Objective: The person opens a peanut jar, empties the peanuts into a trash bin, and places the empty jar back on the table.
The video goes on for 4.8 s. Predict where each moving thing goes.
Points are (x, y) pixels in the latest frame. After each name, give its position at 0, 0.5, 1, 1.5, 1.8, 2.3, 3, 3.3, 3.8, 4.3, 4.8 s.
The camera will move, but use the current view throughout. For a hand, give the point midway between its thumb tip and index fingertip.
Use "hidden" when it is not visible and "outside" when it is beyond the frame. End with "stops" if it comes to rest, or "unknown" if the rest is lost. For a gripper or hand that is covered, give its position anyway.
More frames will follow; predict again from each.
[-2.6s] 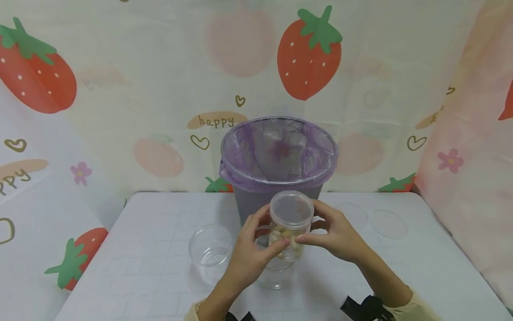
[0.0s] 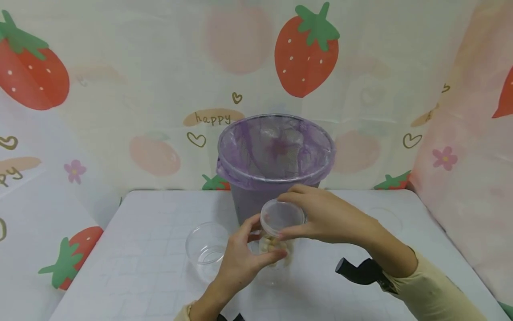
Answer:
clear plastic peanut jar: (279, 237) (279, 239) (277, 239) (275, 238) (272, 234) (272, 234) (277, 240) (272, 236) stops
clear plastic jar lid: (283, 217) (283, 220) (281, 217) (278, 218) (275, 212) (275, 212) (279, 219) (284, 213) (297, 200) (303, 199) (309, 200)
left hand: (273, 227) (276, 229) (275, 226) (271, 226) (270, 224) (270, 224) (269, 231) (266, 226) stops
right hand: (272, 216) (267, 221) (261, 217) (265, 224) (257, 212) (258, 213) (270, 224) (270, 216) (282, 204) (287, 201) (293, 201)

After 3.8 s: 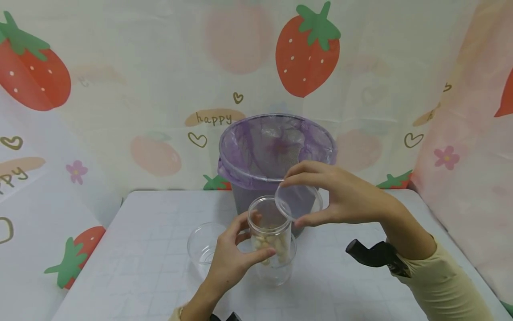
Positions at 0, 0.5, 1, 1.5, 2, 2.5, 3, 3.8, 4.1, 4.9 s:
clear plastic jar lid: (299, 200) (304, 199) (310, 200) (318, 201) (326, 203) (332, 201) (339, 197) (345, 210) (347, 215) (350, 234)
right hand: (284, 204) (289, 201) (295, 201) (302, 201) (309, 202) (315, 201) (322, 197) (327, 207) (328, 212) (331, 228)

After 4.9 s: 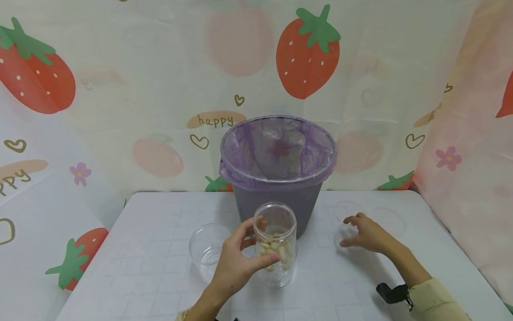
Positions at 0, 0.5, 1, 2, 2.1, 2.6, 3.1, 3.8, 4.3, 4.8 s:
right hand: (333, 230) (334, 237) (333, 238) (340, 215) (342, 211) (344, 189) (341, 171) (329, 146) (325, 146) (323, 147)

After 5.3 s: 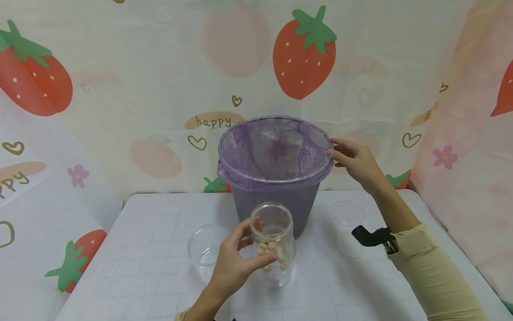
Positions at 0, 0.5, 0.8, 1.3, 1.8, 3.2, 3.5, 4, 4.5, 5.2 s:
clear plastic peanut jar: (273, 236) (262, 232) (249, 226) (226, 214) (200, 192) (194, 137) (202, 134) (210, 132) (212, 132) (218, 132)
left hand: (266, 231) (256, 227) (242, 223) (221, 212) (197, 192) (194, 141) (203, 137) (212, 133) (213, 135) (218, 134)

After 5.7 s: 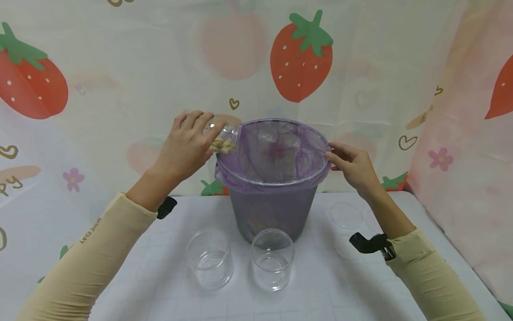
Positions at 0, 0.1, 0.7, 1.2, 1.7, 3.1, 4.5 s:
clear plastic peanut jar: (216, 136) (217, 135) (225, 137) (227, 137) (229, 136) (228, 141) (218, 132)
left hand: (217, 139) (217, 138) (224, 132) (226, 134) (229, 134) (225, 136) (212, 134)

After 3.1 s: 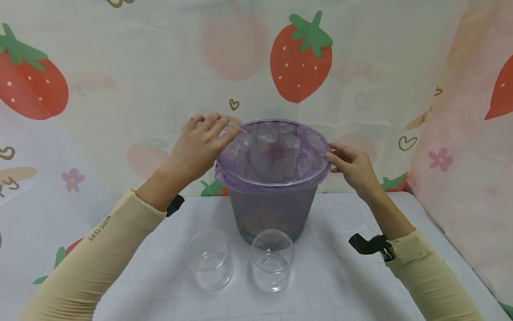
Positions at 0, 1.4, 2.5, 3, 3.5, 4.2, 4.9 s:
clear plastic peanut jar: (228, 142) (217, 133) (207, 139) (220, 158) (241, 182) (270, 205) (304, 225)
left hand: (225, 137) (212, 135) (204, 146) (217, 164) (235, 186) (262, 207) (295, 223)

